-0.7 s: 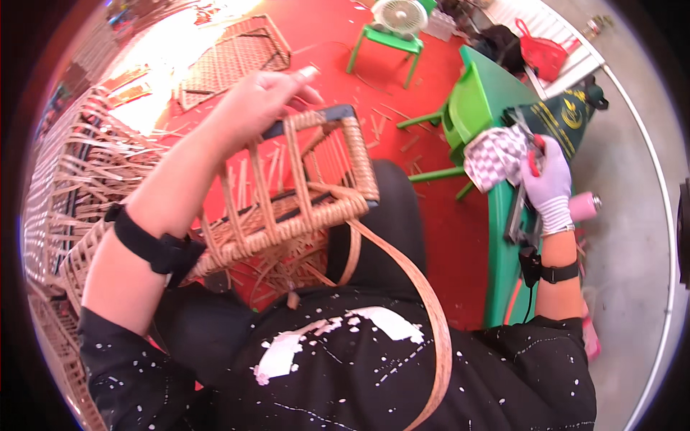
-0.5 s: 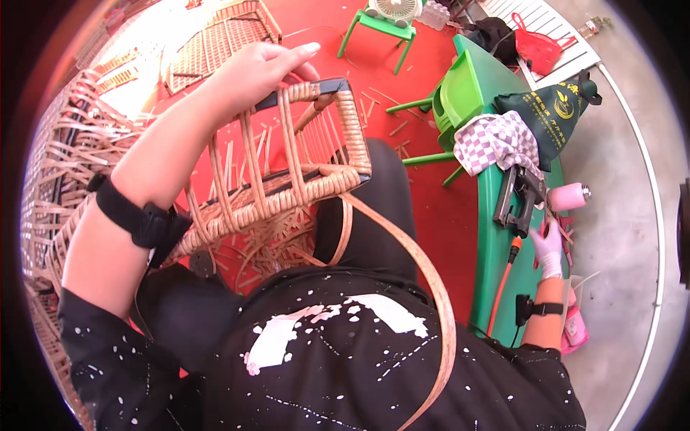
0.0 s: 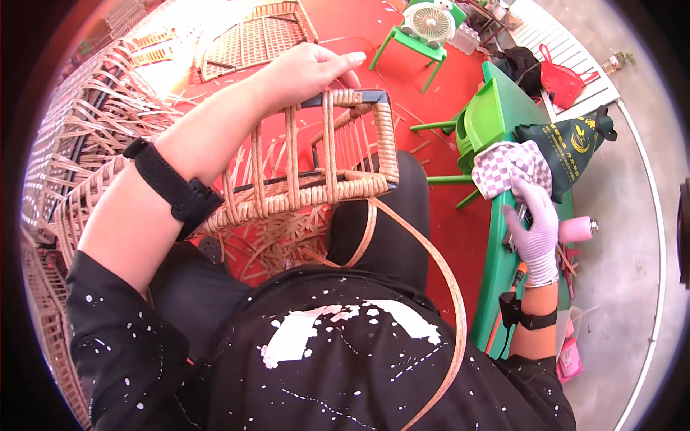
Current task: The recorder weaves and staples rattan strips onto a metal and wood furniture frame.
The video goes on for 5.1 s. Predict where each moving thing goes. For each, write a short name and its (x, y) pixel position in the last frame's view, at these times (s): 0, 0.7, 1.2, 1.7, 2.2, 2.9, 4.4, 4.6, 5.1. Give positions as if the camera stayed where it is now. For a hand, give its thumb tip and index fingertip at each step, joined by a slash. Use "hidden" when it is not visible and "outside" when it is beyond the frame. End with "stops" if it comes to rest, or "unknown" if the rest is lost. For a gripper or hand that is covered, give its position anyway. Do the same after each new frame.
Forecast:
rattan-wrapped metal furniture frame: (291, 162) (289, 161) (294, 156) (302, 153) (300, 153) (284, 156) (285, 161) (281, 164) (282, 166)
red-handled pliers: (547, 226) (541, 283) stops
long rattan strip: (451, 282) (379, 80) (380, 74) (376, 125) (373, 126) (366, 122) (363, 135) (360, 133) (361, 130)
left hand: (365, 62)/(348, 88) (358, 69)/(347, 92) (356, 89)/(358, 78) (358, 94)/(351, 89) (356, 94)/(355, 98) (352, 90)/(352, 101) (356, 94)/(354, 104) stops
right hand: (509, 207)/(518, 180) (369, 134)/(371, 138) (349, 114)/(365, 124) (382, 136)/(397, 114) (369, 143)/(384, 107) (385, 130)/(393, 106) (395, 126)/(399, 95) (373, 145)/(378, 99) (391, 126)/(389, 104)

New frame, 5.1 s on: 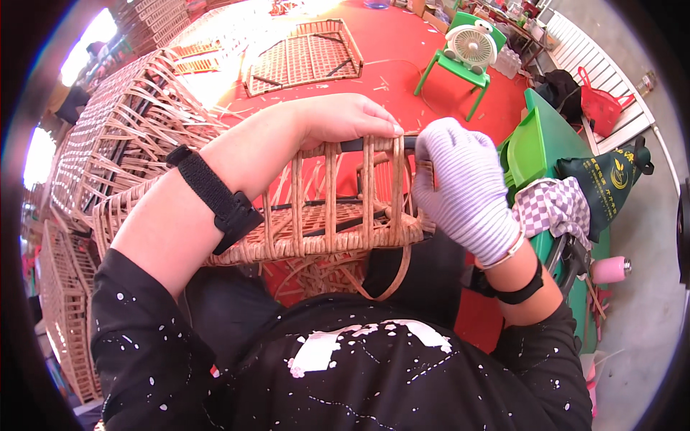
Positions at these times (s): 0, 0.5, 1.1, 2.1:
rattan-wrapped metal furniture frame: (321, 205) (323, 203) (324, 201) (338, 202)
long rattan strip: (398, 183) (395, 182) (414, 187) (383, 180)
right hand: (430, 170)/(428, 148) (421, 183)/(423, 144) (419, 172)/(412, 150) (389, 139)/(383, 142)

